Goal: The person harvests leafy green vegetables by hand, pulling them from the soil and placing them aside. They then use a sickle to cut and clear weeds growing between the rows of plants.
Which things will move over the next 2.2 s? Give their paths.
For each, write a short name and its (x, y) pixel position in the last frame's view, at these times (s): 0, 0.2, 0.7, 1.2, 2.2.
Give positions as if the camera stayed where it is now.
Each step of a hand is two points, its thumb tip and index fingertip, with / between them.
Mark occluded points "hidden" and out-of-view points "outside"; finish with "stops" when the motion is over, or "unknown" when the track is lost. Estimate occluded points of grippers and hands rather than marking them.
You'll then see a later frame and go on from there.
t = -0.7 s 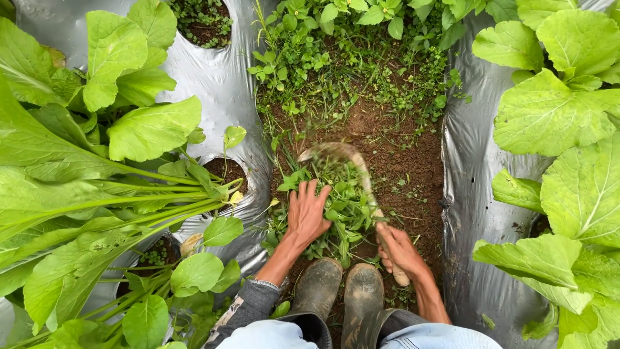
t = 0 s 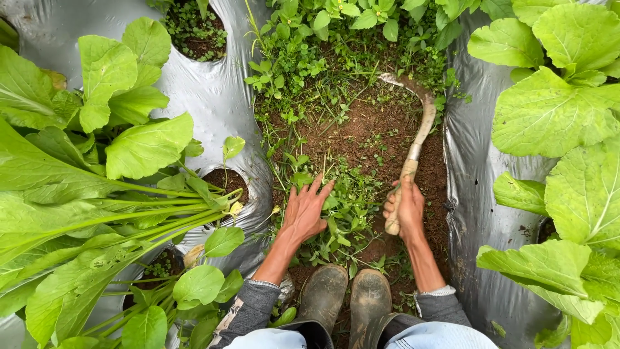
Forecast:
curved sickle with wooden handle: (416, 150) (365, 179) (411, 163) (407, 173) (388, 156)
right hand: (408, 178)/(393, 185) (373, 210)/(367, 221) (396, 190)/(383, 198) (391, 200)/(383, 212) (381, 183)/(372, 197)

